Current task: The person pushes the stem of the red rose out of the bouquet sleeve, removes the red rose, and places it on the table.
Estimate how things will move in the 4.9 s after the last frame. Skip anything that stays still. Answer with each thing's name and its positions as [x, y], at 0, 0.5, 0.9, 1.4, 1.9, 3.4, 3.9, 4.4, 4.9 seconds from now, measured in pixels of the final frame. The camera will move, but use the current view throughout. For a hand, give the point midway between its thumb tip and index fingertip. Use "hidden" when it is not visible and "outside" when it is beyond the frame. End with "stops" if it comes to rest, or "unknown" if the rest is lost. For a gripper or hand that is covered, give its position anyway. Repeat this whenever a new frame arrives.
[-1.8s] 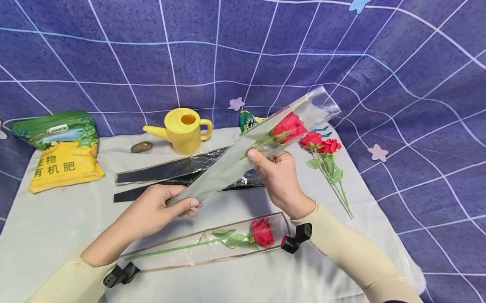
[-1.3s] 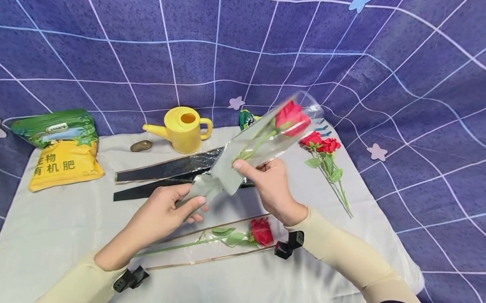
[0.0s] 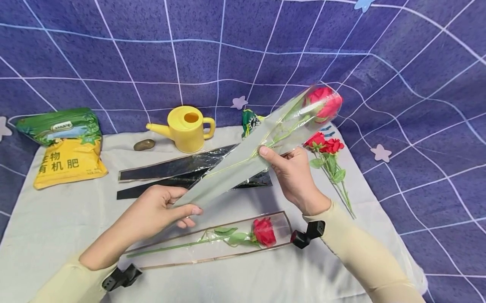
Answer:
red rose with long stem: [277, 141] [276, 143] [271, 140] [272, 142] [273, 142] [279, 137] [279, 140] [290, 138] [282, 138]
grey-green bouquet sleeve: [245, 158] [242, 160] [238, 157] [238, 160] [239, 160] [237, 167] [237, 168] [238, 168] [229, 168]
left hand: [194, 207] [189, 205] [183, 199] [184, 204] [189, 205] [198, 203] [204, 202] [196, 205] [189, 192]
right hand: [259, 144] [259, 151] [255, 175] [253, 171] [254, 150] [247, 155] [237, 166] [251, 154] [265, 153]

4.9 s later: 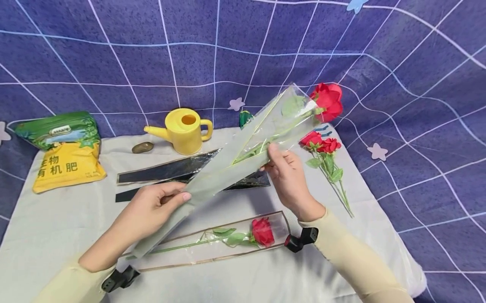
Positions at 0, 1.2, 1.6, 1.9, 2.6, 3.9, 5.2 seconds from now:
red rose with long stem: [277, 137] [274, 145] [278, 140] [282, 137] [274, 142] [247, 158] [294, 153]
grey-green bouquet sleeve: [226, 168] [220, 180] [221, 180] [222, 177] [215, 182] [206, 183] [191, 203]
left hand: [186, 192] [183, 206] [189, 206] [187, 207] [187, 201] [169, 197] [160, 207]
right hand: [261, 153] [246, 155] [254, 149] [262, 145] [250, 156] [272, 146] [314, 134]

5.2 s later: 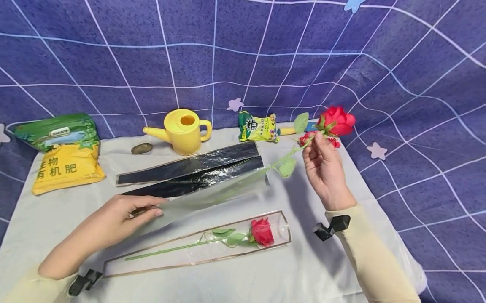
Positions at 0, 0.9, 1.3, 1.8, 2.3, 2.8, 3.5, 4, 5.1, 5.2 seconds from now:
red rose with long stem: [292, 153] [342, 164] [333, 164] [322, 179] stops
grey-green bouquet sleeve: [190, 204] [184, 202] [185, 203] [183, 203] [180, 204] [103, 223] stops
red rose with long stem: [216, 240] [216, 240] [216, 240] [216, 240] [216, 240] [216, 240] [216, 238] [215, 241] [211, 195] [210, 197]
white gold-edged bouquet sleeve: [204, 245] [204, 245] [204, 245] [204, 245] [204, 245] [204, 245] [203, 244] [202, 246] [190, 209] [189, 213]
left hand: [159, 207] [155, 199] [157, 197] [160, 198] [159, 199] [161, 209] [172, 259] [174, 255] [169, 207] [171, 210]
right hand: [313, 134] [346, 130] [324, 141] [306, 155] [302, 151] [315, 134] [246, 233] [248, 235] [259, 175] [258, 174]

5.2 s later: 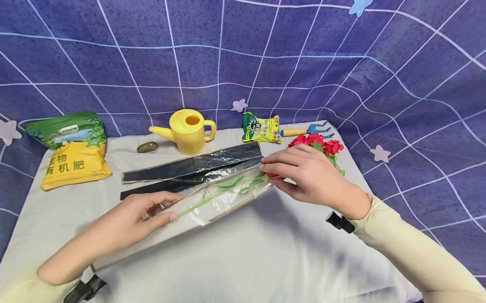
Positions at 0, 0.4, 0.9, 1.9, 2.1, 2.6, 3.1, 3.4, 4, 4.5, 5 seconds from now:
red rose with long stem: [214, 195] [208, 197] [200, 194] [246, 162] [245, 162] [249, 166] [264, 152] [263, 149] [267, 151] [273, 153] [281, 147]
white gold-edged bouquet sleeve: [194, 210] [186, 216] [181, 209] [231, 174] [230, 175] [226, 183] [236, 172] [234, 167] [234, 173] [233, 174] [239, 170]
left hand: [176, 207] [181, 208] [174, 204] [194, 199] [197, 202] [203, 201] [192, 203] [191, 198] [197, 200] stops
right hand: [262, 173] [259, 173] [260, 181] [247, 152] [243, 155] [230, 171] [255, 150] [255, 149] [237, 163] [238, 163] [254, 154]

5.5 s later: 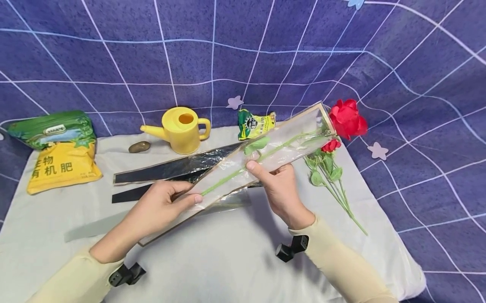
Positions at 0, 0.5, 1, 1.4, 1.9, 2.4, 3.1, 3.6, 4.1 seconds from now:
red rose with long stem: [279, 147] [285, 150] [282, 150] [286, 145] [278, 147] [275, 154] [276, 153] [276, 151] [270, 148]
white gold-edged bouquet sleeve: [235, 172] [224, 187] [218, 191] [223, 180] [219, 180] [217, 189] [216, 193] [210, 193] [207, 184]
left hand: [190, 201] [201, 201] [186, 209] [191, 203] [190, 199] [194, 201] [194, 205] [190, 205] [177, 203]
right hand: [247, 155] [227, 175] [227, 173] [232, 168] [246, 160] [248, 163] [241, 170] [248, 160] [258, 161]

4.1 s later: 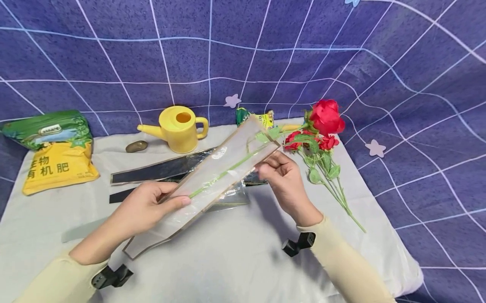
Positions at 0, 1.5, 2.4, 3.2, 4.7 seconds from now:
red rose with long stem: [267, 146] [297, 164] [311, 178] [305, 177] [300, 172]
white gold-edged bouquet sleeve: [205, 183] [197, 230] [184, 246] [188, 247] [196, 225]
left hand: [175, 203] [166, 232] [168, 252] [176, 248] [113, 244]
right hand: [256, 160] [320, 144] [300, 161] [293, 156] [262, 195]

